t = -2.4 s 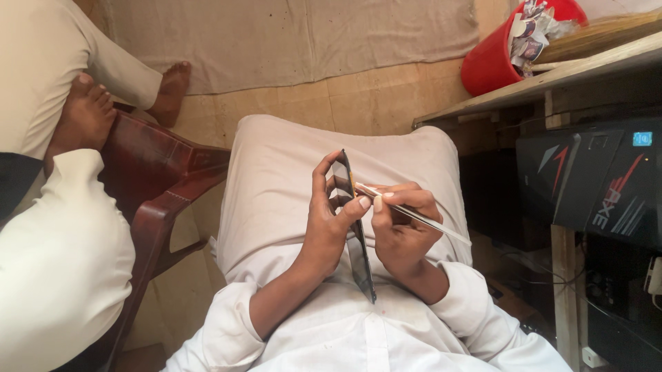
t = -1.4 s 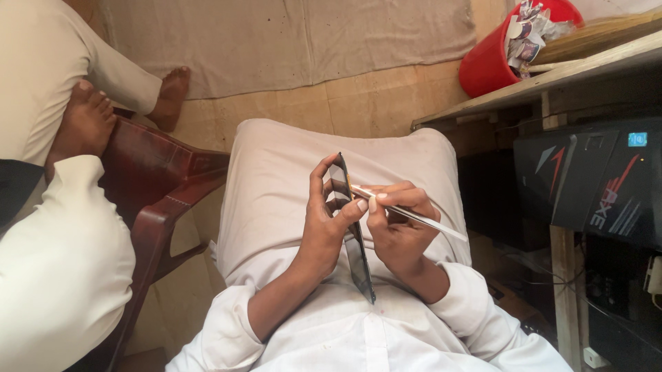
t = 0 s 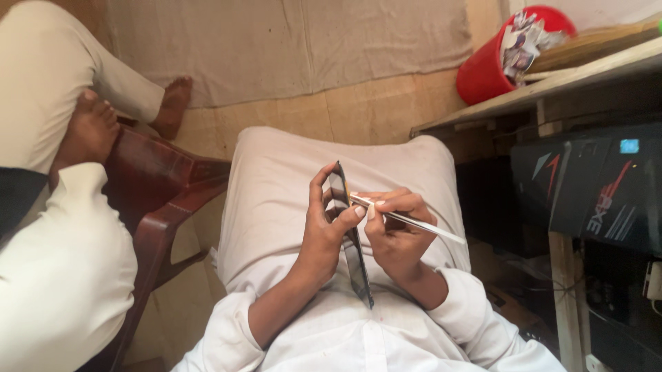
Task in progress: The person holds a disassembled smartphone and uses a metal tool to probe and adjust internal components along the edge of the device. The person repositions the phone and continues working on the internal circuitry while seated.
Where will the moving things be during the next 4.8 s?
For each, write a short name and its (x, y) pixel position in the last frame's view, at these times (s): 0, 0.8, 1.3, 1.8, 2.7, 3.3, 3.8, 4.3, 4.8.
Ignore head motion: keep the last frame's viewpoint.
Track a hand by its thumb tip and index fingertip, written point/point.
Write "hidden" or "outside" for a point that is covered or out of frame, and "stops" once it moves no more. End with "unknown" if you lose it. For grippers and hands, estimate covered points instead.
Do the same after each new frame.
disassembled black smartphone: (351, 236) (351, 223) (347, 215) (347, 204) (347, 223) (355, 222) (347, 221) (350, 215) (354, 222)
metal tweezers: (409, 219) (406, 203) (401, 206) (417, 201) hidden hidden (500, 202) (412, 134) (393, 144)
left hand: (359, 211)/(333, 166) (358, 190)/(333, 152) (350, 193)/(333, 146) (352, 185)/(328, 136) (348, 200)/(330, 142) (358, 197)/(338, 141) (348, 195)/(326, 135) (350, 190)/(331, 135) (355, 199)/(337, 136)
right hand: (370, 208)/(380, 203) (365, 183)/(377, 177) (362, 184)/(373, 179) (378, 181)/(386, 173) unknown

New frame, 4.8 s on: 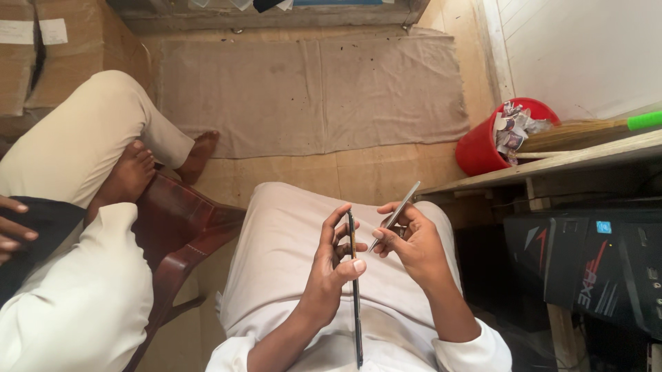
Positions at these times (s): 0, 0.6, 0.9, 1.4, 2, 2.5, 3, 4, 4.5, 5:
disassembled black smartphone: (356, 287) (352, 289) (350, 287) (344, 284) (346, 285) (340, 283) (344, 283) (355, 285) (358, 283) (360, 282)
metal tweezers: (395, 216) (390, 216) (393, 216) (392, 217) (396, 214) (397, 217) (415, 223) (414, 273) (411, 282) (410, 279)
left hand: (359, 266)/(346, 206) (356, 267)/(344, 207) (353, 264)/(341, 207) (344, 260)/(332, 206) (346, 261)/(333, 208) (333, 255)/(325, 208) (345, 263)/(328, 205) (361, 269)/(328, 207) (361, 265)/(327, 208) (361, 261)/(331, 209)
right hand: (378, 230)/(380, 212) (372, 224)/(373, 212) (373, 221)/(374, 207) (370, 227)/(375, 215) (379, 223)/(380, 212) (375, 225)/(382, 216) (397, 226)/(407, 216) (383, 267)/(401, 258) (380, 272)/(398, 267) (378, 265)/(392, 262)

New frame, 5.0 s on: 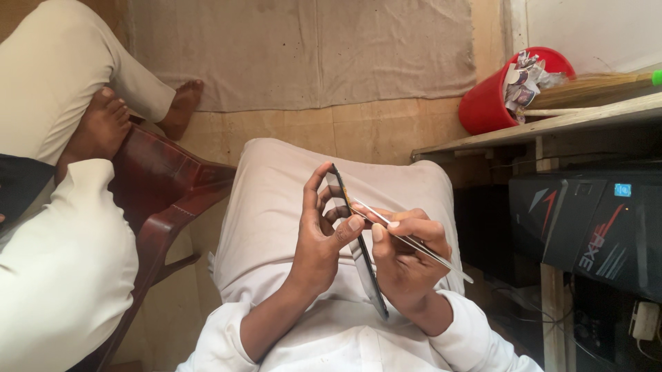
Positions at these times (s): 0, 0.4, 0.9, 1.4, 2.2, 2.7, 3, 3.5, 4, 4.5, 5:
metal tweezers: (412, 241) (410, 241) (417, 245) (410, 248) (414, 248) (418, 253) (413, 253) (414, 245) (411, 245) stops
right hand: (377, 226)/(394, 223) (377, 227)/(393, 225) (381, 232)/(400, 230) (376, 232)/(394, 233) (382, 233)/(398, 233) (382, 236)/(401, 236) (379, 236)/(397, 238) (382, 231)/(397, 228) (379, 231)/(393, 229) stops

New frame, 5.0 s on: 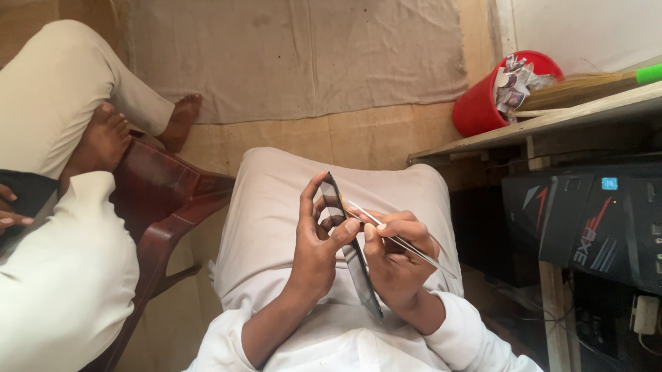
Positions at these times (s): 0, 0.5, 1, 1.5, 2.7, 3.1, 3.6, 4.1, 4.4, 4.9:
disassembled black smartphone: (351, 248) (351, 247) (353, 246) (349, 252) (334, 256) stops
metal tweezers: (402, 241) (403, 242) (407, 242) (423, 223) (412, 229) (411, 233) (409, 231) (412, 230) (412, 230) (411, 222)
left hand: (354, 224)/(324, 174) (355, 226)/(325, 174) (357, 227)/(326, 172) (346, 225)/(336, 178) (348, 235)/(357, 179) (346, 236)/(357, 182) (344, 235)/(356, 184) (346, 234)/(359, 184) stops
right hand: (370, 230)/(384, 226) (369, 230)/(384, 229) (375, 230)/(391, 230) (392, 216)/(409, 208) (379, 227)/(395, 220) (378, 228)/(395, 224) (376, 226)/(392, 223) (377, 225)/(394, 222) (379, 224)/(394, 221) (384, 223)/(400, 216)

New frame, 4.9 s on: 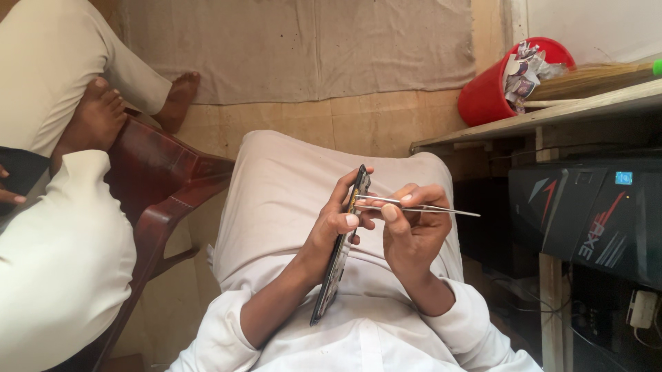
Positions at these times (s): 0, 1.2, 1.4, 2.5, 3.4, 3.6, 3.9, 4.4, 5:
disassembled black smartphone: (339, 246) (344, 249) (345, 249) (344, 249) (345, 250) (349, 248) (350, 246) (354, 242) (355, 241)
metal tweezers: (418, 208) (419, 220) (420, 225) (418, 234) (415, 241) stops
left hand: (352, 223)/(367, 170) (358, 225)/(356, 168) (357, 224)/(355, 168) (357, 225)/(352, 169) (358, 223)/(352, 170) (361, 222)/(350, 168) (364, 221)/(340, 165) (365, 219)/(329, 163) (365, 220)/(329, 163)
right hand: (389, 208)/(406, 202) (386, 214)/(403, 210) (386, 216)/(403, 213) (381, 220)/(400, 220) stops

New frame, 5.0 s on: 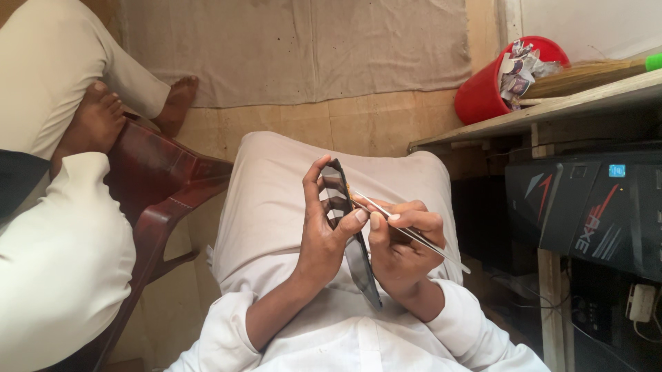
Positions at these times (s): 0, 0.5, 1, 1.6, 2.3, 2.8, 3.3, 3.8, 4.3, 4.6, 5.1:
disassembled black smartphone: (354, 235) (353, 236) (353, 235) (357, 244) (359, 243) (359, 240) (353, 239) (350, 238) (354, 241) (343, 233) (314, 217)
metal tweezers: (411, 234) (411, 235) (412, 237) (456, 214) (415, 216) (443, 191) (428, 202) (424, 197) (426, 211) (423, 211) (393, 173)
left hand: (363, 214)/(326, 159) (362, 214)/(326, 158) (363, 216)/(327, 159) (357, 217)/(336, 166) (359, 209)/(354, 169) (349, 194)/(365, 175) (342, 193)/(352, 171) (341, 194)/(345, 168) (347, 199)/(337, 160) (332, 188)/(326, 159) (303, 172)/(295, 128)
right hand: (375, 218)/(396, 218) (376, 218)/(395, 218) (376, 218)/(396, 220) (435, 198)/(447, 193) (387, 200)/(379, 194) (423, 181)/(399, 186) (417, 192)/(388, 216) (407, 202)/(404, 195) (402, 211)/(398, 206) (399, 213)/(397, 207) (373, 171)/(374, 160)

